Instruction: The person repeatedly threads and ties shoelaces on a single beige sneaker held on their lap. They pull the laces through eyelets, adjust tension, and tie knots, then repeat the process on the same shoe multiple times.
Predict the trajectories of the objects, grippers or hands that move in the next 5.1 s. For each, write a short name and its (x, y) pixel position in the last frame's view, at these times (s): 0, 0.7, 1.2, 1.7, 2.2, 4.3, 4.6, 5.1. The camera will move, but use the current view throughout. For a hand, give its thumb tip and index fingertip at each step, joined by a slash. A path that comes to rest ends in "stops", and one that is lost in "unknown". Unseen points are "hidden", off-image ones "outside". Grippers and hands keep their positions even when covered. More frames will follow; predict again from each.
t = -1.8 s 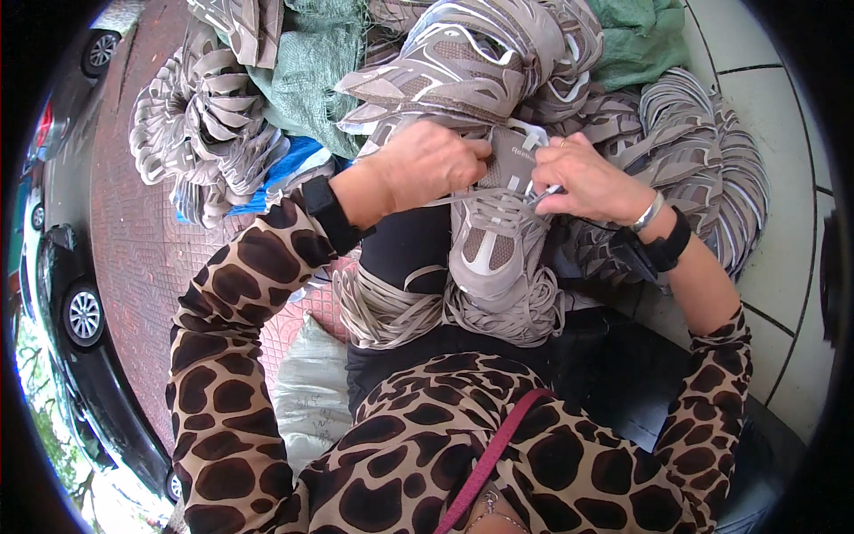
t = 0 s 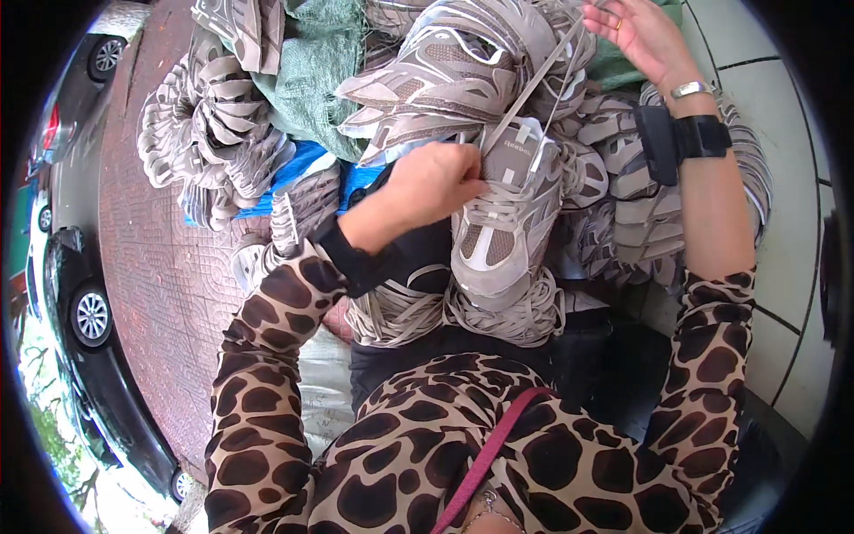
beige sneaker upper: (499, 216) (522, 222) (504, 202) (503, 224) (503, 224) (484, 224) (485, 222) (488, 218)
beige shoelace: (499, 200) (519, 104) (502, 194) (585, 112) (501, 217) (490, 200) stops
left hand: (480, 188)/(472, 174) (516, 221)/(527, 194) (522, 302)/(554, 271) (545, 148)/(554, 165) (559, 190)/(537, 176) (489, 164)/(480, 159) (490, 168)/(482, 162) (488, 175)/(484, 167)

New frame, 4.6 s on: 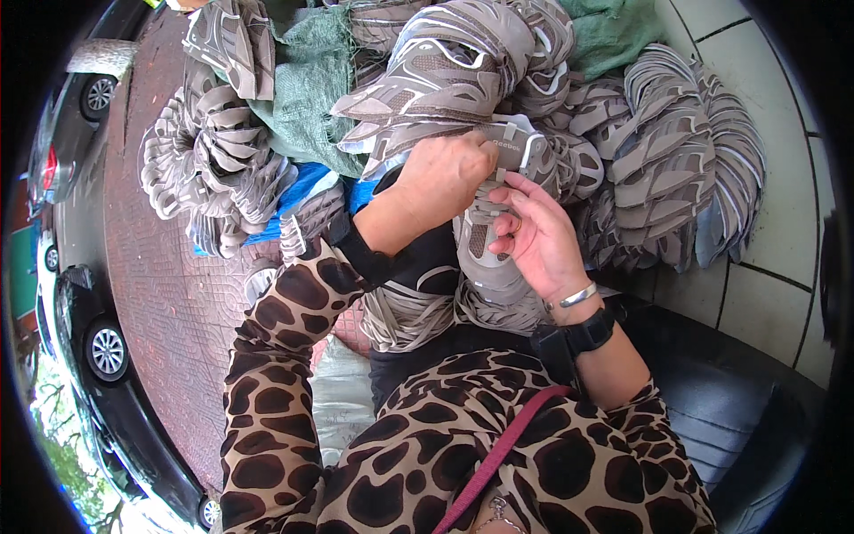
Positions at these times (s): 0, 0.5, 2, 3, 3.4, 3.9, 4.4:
beige shoelace: (487, 200) (486, 198) (489, 202) (488, 195) (493, 186) (500, 183) (503, 190)
left hand: (484, 168)/(476, 163) (483, 175)/(479, 168) (488, 174)/(489, 144) (485, 161)/(487, 141) (463, 152)/(485, 121) (463, 152)/(480, 130) (484, 163)/(503, 149)
right hand: (522, 192)/(504, 176) (517, 204)/(507, 178) (512, 186)/(514, 171) (535, 196)/(540, 191) (628, 190)/(623, 176) (784, 332)/(787, 323) (558, 159)/(538, 129)

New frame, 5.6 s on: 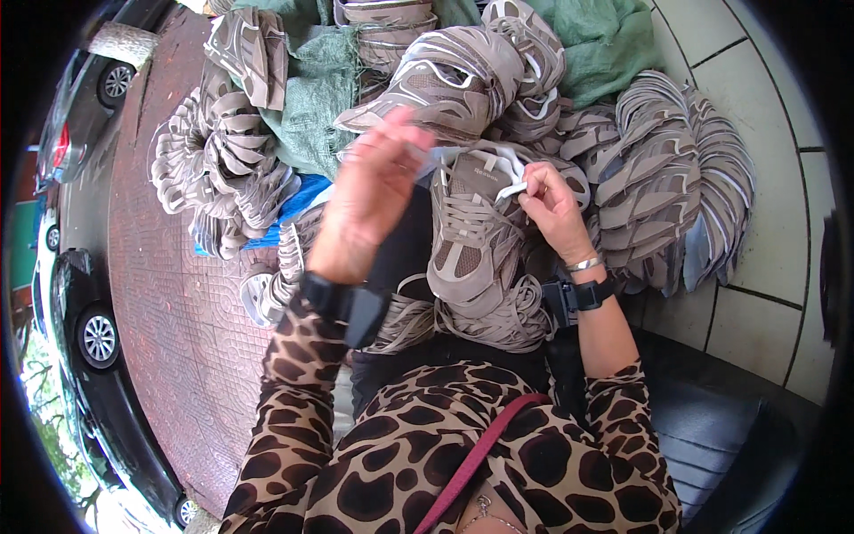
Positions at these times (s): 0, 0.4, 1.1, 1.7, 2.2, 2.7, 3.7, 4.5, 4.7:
beige shoelace: (467, 214) (324, 130) (480, 217) (492, 219) (489, 218) (484, 221) (479, 222) stops
left hand: (398, 128)/(406, 108) (109, 63)/(142, 17) (545, 297)/(581, 278) (481, 213)/(487, 205) (476, 209)/(478, 201) (472, 203)/(470, 197) (467, 206)/(460, 202) stops
right hand: (522, 199)/(528, 192) (426, 165)/(395, 144) (805, 160)/(790, 126) (497, 149)/(490, 146) (508, 193)/(510, 192) (508, 204)/(508, 206) (500, 202)/(500, 202) (489, 198)/(493, 197) (490, 203)/(493, 201)

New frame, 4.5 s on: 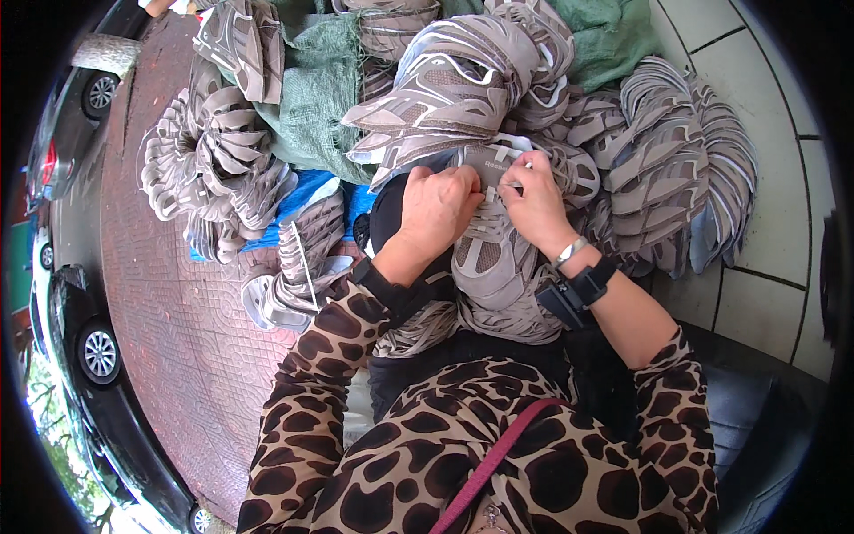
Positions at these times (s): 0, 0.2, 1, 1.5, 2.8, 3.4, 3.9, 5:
beige shoelace: (490, 216) (489, 214) (475, 202) (477, 202) (489, 214) (492, 215) (494, 216) (485, 210)
left hand: (479, 198)/(471, 191) (478, 199)/(471, 190) (254, 214)/(248, 223) (171, 235)/(168, 244) (451, 198)/(442, 185) (473, 179)/(450, 204) (483, 193)/(467, 216) (325, 204)/(323, 198)
right hand: (503, 188)/(507, 186) (505, 193)/(507, 190) (528, 241)/(538, 230) (532, 243)/(538, 230) (533, 207)/(540, 195) (529, 201)/(528, 204) (527, 203)/(524, 205) (528, 234)/(534, 213)

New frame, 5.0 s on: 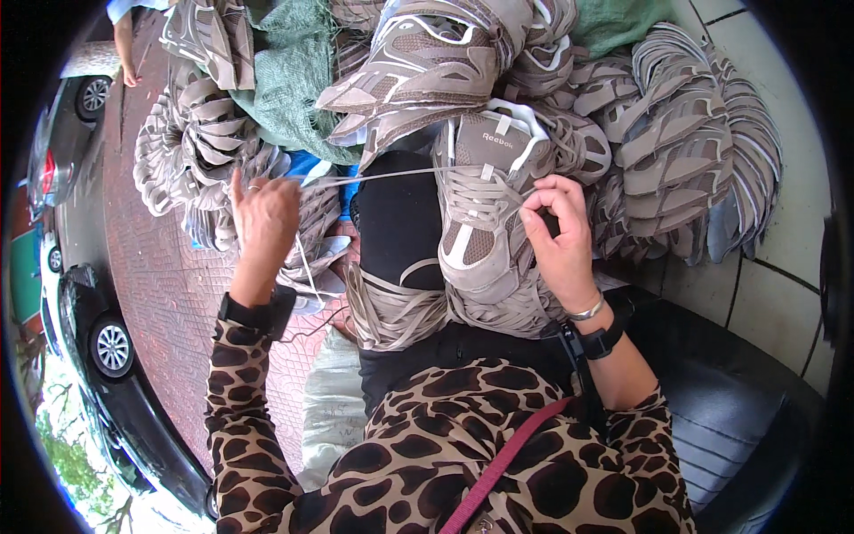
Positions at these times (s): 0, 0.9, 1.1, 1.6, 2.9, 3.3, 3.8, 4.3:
left hand: (304, 189)/(303, 183) (463, 165)/(446, 180) (482, 158)/(463, 187) (364, 203)/(359, 212) (166, 269)/(173, 257) (161, 257)/(166, 255) (410, 169)/(409, 164) (441, 170)/(439, 167)
right hand: (527, 217)/(534, 193) (513, 180)/(515, 178) (511, 180)/(514, 179) (525, 209)/(540, 181) (760, 221)/(761, 198) (777, 311)/(779, 300) (593, 210)/(584, 202) (544, 188)/(550, 192)

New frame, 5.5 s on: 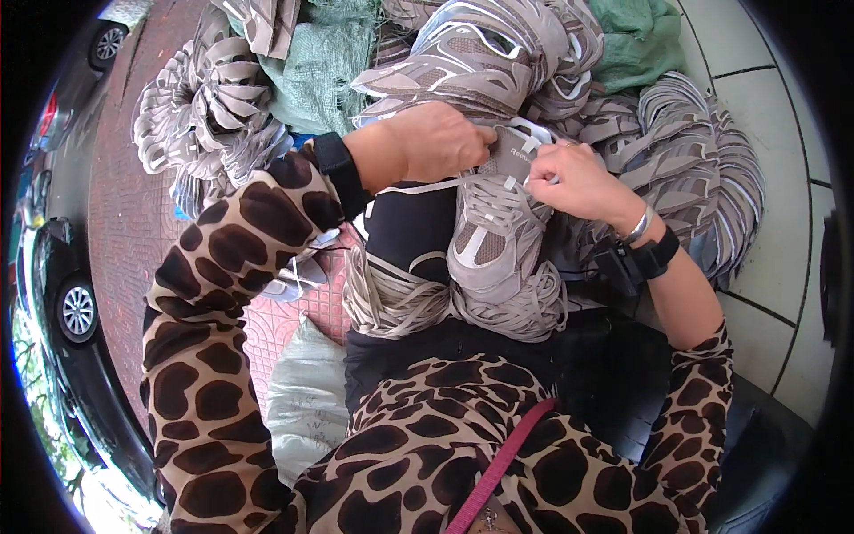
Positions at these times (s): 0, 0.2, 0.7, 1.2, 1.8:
left hand: (465, 162)/(460, 154) (473, 172)/(470, 161) (526, 95)/(522, 93) (499, 134)/(495, 107) (451, 155)/(449, 150)
right hand: (532, 187)/(543, 185) (547, 127)/(543, 134) (557, 89)/(533, 84) (641, 20)/(626, 13) outside/(652, 2)

